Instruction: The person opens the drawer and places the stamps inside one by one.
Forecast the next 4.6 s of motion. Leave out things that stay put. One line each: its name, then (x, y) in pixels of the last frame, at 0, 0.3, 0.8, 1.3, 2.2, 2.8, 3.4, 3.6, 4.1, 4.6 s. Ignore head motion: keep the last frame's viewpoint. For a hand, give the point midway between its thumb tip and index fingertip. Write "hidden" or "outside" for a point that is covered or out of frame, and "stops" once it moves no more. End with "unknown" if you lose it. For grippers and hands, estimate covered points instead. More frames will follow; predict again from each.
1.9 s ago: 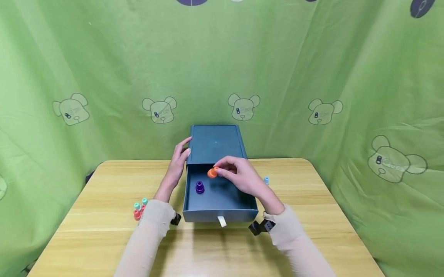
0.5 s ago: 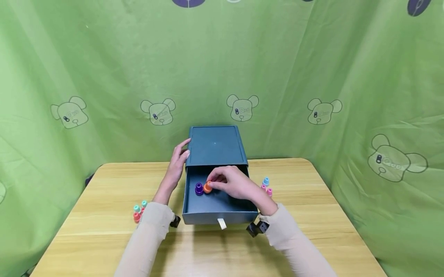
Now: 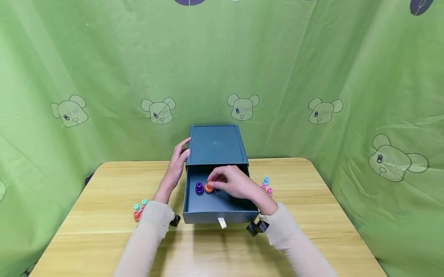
right hand: (220, 184) (220, 183) (221, 180) (227, 173) (260, 159) (273, 156) (280, 165) (279, 169) (278, 175) (277, 177)

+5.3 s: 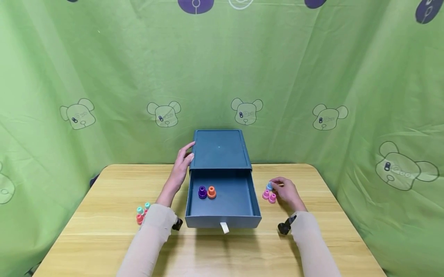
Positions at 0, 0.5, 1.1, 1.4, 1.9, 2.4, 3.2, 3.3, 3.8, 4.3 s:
light blue stamp: (269, 186) (269, 187) (270, 186) (271, 185) (271, 181) (270, 176) (267, 168) (266, 166) (261, 163) (254, 163)
right hand: (281, 182) (281, 182) (281, 183) (282, 181) (283, 177) (282, 172) (279, 164) (279, 163) (274, 159) (268, 161)

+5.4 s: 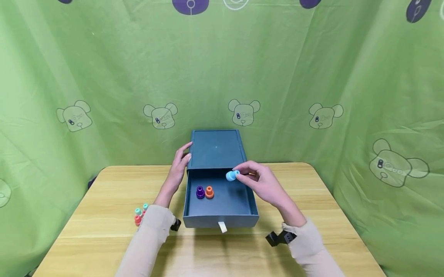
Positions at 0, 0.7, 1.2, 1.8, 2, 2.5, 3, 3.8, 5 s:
light blue stamp: (232, 175) (224, 181) (221, 185) (221, 186) (221, 187) (220, 189) stops
right hand: (246, 173) (237, 179) (234, 183) (233, 185) (232, 185) (231, 186) (231, 188) (233, 186) (251, 179)

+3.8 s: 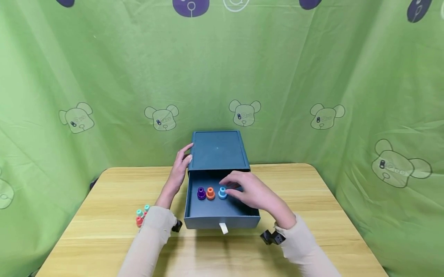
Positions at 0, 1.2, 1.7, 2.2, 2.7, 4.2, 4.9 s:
right hand: (234, 187) (252, 180) (266, 176) (280, 174) (290, 184) (281, 193) (284, 190)

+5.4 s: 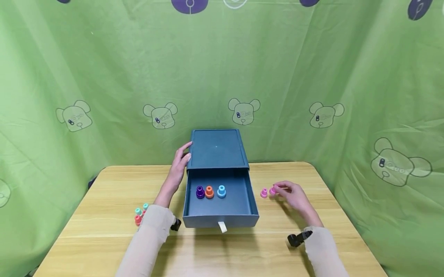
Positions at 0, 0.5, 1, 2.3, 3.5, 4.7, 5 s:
pink stamp: (273, 191) (274, 186) (271, 180) (257, 175) (232, 186) (211, 202) (209, 204)
right hand: (285, 185) (286, 181) (284, 176) (269, 172) (244, 184) (221, 201) (219, 203)

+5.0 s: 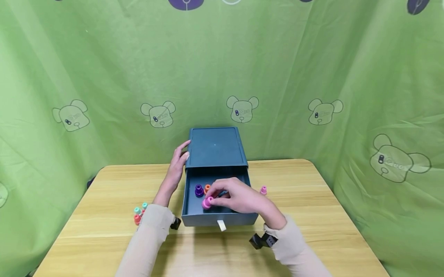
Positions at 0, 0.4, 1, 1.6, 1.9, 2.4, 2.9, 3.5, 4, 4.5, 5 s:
right hand: (218, 201) (219, 203) (219, 203) (219, 201) (220, 199) (231, 188) (253, 175) (269, 165) (280, 167) (279, 179) (274, 185)

